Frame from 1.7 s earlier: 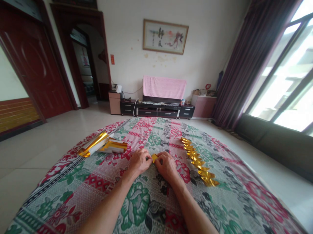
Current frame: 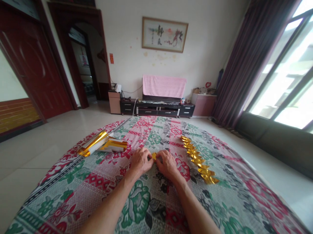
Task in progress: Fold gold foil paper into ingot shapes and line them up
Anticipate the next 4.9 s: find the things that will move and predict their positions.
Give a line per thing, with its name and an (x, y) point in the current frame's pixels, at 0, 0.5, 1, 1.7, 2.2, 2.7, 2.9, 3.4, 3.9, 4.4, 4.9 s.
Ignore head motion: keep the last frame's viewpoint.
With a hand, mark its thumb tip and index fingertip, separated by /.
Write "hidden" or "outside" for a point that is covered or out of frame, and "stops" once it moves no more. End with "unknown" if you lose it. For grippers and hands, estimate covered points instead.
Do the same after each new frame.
left hand: (152, 159)/(151, 158) (151, 158)/(152, 158) (154, 158)/(154, 159) (152, 158)/(153, 158) (154, 159)/(155, 160) (156, 165)/(156, 159) (155, 161)/(155, 160) (155, 162)/(155, 159) (155, 160)/(155, 159) (151, 161)/(155, 159) (155, 160)/(156, 160)
right hand: (158, 160)/(157, 158) (158, 159)/(157, 157) (159, 158)/(156, 158) (160, 156)/(157, 157) (161, 158)/(156, 158) (166, 162)/(157, 159) (165, 163)/(157, 159) stops

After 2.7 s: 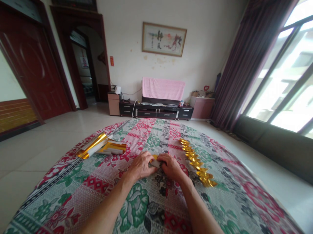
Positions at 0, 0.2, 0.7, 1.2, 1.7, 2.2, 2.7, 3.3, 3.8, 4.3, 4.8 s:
left hand: (155, 167)/(155, 162) (155, 164)/(154, 162) (154, 164)/(154, 162) (154, 162)/(154, 161) (150, 164)/(154, 161) (154, 162)/(155, 162) (155, 164)/(157, 166) (154, 161)/(154, 165) (153, 160)/(153, 164) stops

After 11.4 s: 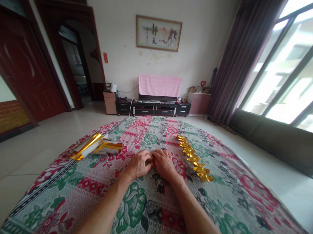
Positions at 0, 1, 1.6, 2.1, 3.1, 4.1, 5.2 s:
left hand: (152, 164)/(153, 163) (146, 157)/(151, 157) (147, 158)/(151, 160) (148, 158)/(152, 161) (148, 157)/(153, 154) (148, 160)/(149, 162) (147, 156)/(149, 156)
right hand: (154, 159)/(150, 156) (156, 157)/(154, 158) (156, 157)/(154, 160) (158, 161)/(153, 160) (156, 156)/(154, 160) (157, 162)/(154, 162) (157, 157)/(155, 157)

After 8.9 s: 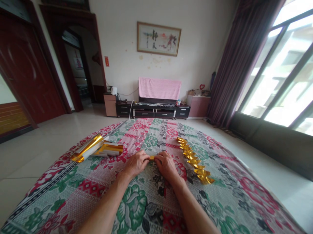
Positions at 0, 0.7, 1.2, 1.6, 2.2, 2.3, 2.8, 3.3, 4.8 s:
small folded gold foil paper: (152, 158) (152, 156) (152, 157) (152, 151) (153, 154) stops
left hand: (148, 160)/(151, 160) (148, 155)/(150, 156) (148, 155)/(150, 155) (152, 156)/(154, 155) (151, 156)/(152, 156) (152, 157)/(153, 155) (150, 154)/(153, 156) (151, 154)/(153, 153) (152, 156)/(154, 155)
right hand: (156, 158)/(154, 160) (156, 155)/(154, 155) (156, 156)/(153, 155) (156, 153)/(154, 155) (154, 155)/(153, 154) (156, 154)/(154, 152) (156, 156)/(155, 155) (155, 157)/(154, 158) (155, 158)/(152, 158)

